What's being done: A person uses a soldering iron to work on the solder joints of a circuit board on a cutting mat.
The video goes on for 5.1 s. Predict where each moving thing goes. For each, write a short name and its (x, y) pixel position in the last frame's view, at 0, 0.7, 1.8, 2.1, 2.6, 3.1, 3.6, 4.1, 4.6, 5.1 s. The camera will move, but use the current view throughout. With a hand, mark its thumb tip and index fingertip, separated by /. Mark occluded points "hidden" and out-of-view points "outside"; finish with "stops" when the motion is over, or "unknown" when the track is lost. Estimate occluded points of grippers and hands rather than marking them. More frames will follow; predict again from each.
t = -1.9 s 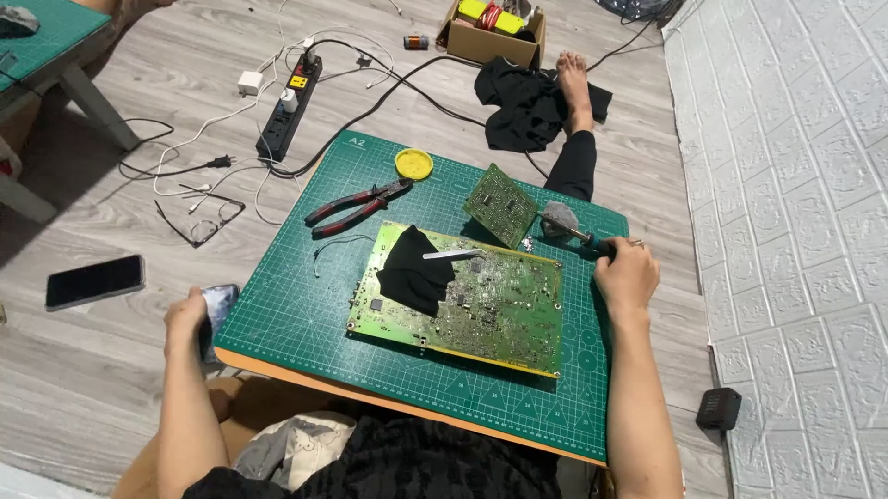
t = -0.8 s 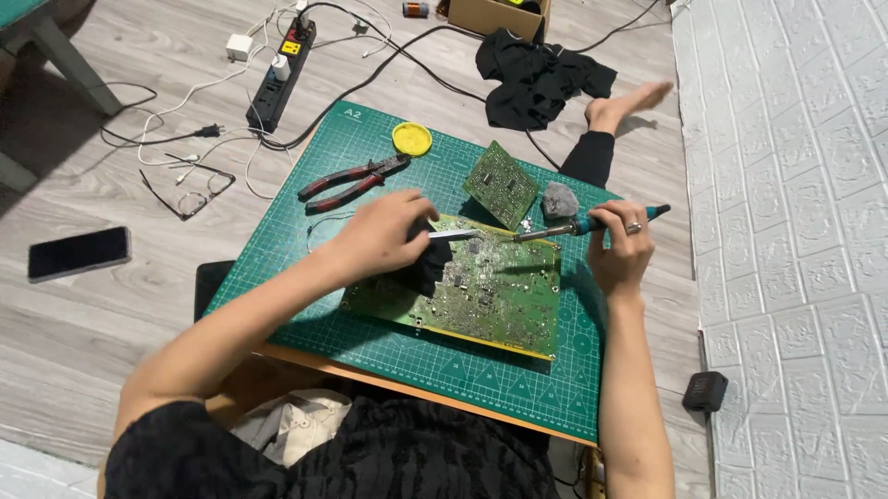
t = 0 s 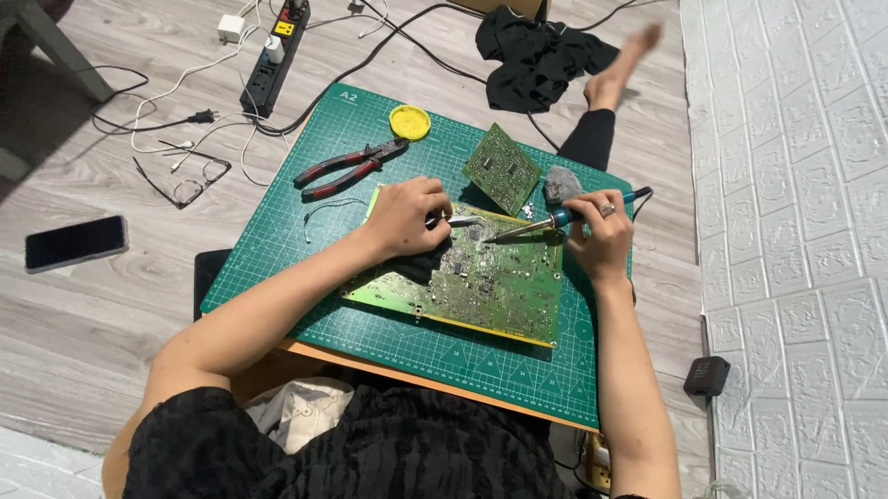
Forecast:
right hand: (583, 215)/(563, 204) (598, 219)/(580, 206) (600, 223)/(582, 210) (600, 224)/(583, 212) (598, 225)/(583, 213) (597, 224)/(581, 212) (596, 224)/(578, 212) stops

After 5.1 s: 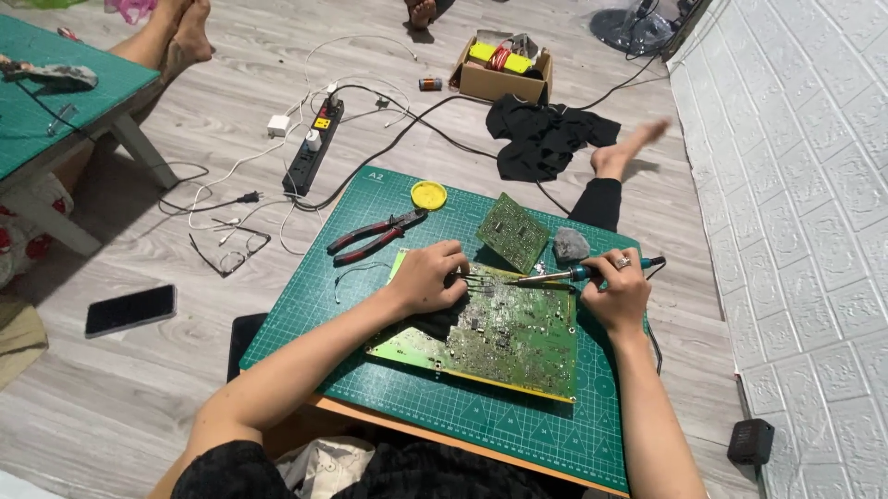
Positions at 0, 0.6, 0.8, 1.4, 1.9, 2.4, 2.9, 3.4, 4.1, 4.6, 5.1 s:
left hand: (460, 278)/(458, 274) (460, 278)/(459, 274) (461, 279)/(460, 275) (460, 279)/(459, 276) (461, 280)/(456, 276) (399, 97)/(442, 146) (392, 122)/(409, 161) (472, 184)/(480, 168) (434, 224)/(439, 222) (448, 285)/(448, 276) (448, 280)/(447, 274)

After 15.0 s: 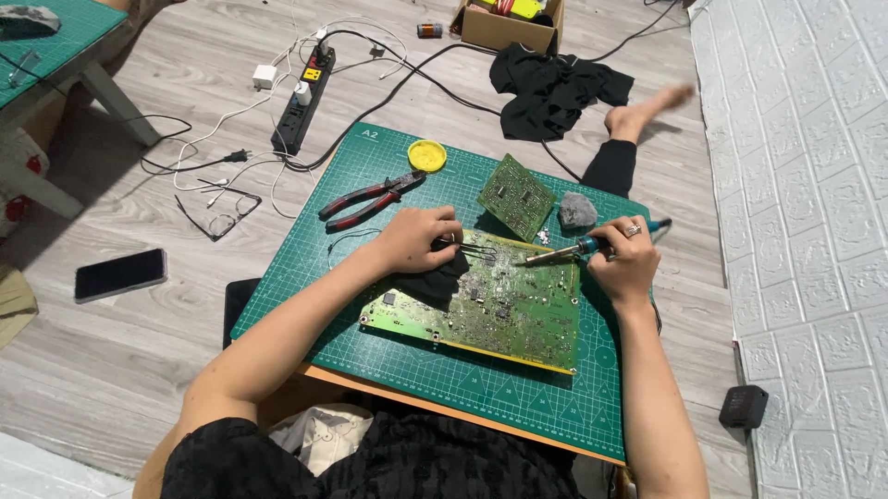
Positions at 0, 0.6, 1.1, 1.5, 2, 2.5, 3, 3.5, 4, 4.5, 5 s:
left hand: (456, 248)/(451, 241) (455, 251)/(451, 243) (456, 249)/(453, 243) (454, 251)/(452, 244) (453, 247)/(450, 242) (454, 248)/(451, 240) (266, 137)/(181, 126) (271, 136)/(237, 127) (280, 136)/(239, 130) (283, 138)/(238, 131) (285, 144)/(229, 130)
right hand: (609, 250)/(591, 239) (603, 233)/(595, 226) (603, 234)/(605, 207) (608, 220)/(614, 202) (596, 230)/(610, 242) (598, 235)/(597, 247) (596, 233)/(598, 246) (595, 234)/(594, 244) (592, 234)/(593, 253) (589, 233)/(593, 253) (585, 243)/(592, 263)

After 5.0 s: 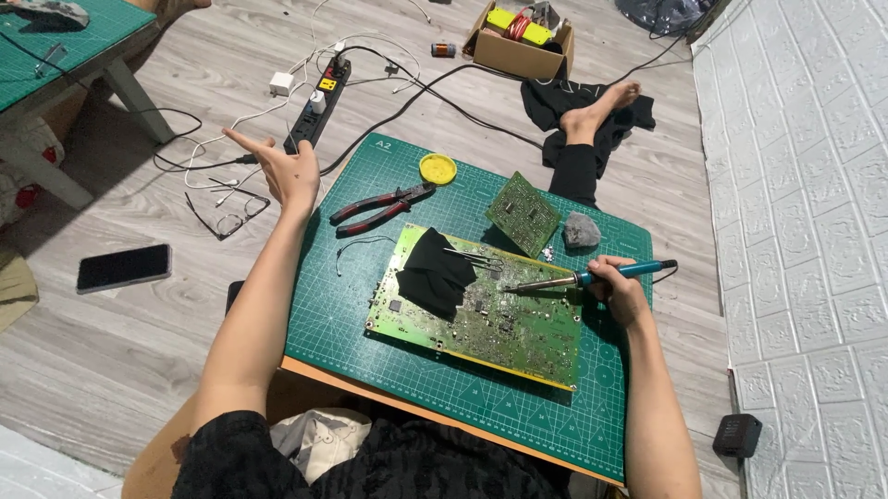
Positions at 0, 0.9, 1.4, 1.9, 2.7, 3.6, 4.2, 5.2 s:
metal tweezers: (468, 256) (468, 256) (468, 256) (468, 256) (483, 263) (497, 248) stops
left hand: (302, 147)/(247, 130) (300, 148)/(232, 128) (300, 148)/(229, 125) (391, 165)/(393, 142) (477, 269)/(479, 256) (482, 250)/(482, 246) stops
right hand: (591, 262)/(596, 282) (587, 265)/(591, 290) (590, 267)/(590, 289) (596, 263)/(594, 286) (598, 264)/(597, 287) (613, 252)/(608, 281) (603, 257)/(600, 285) (603, 258)/(601, 281)

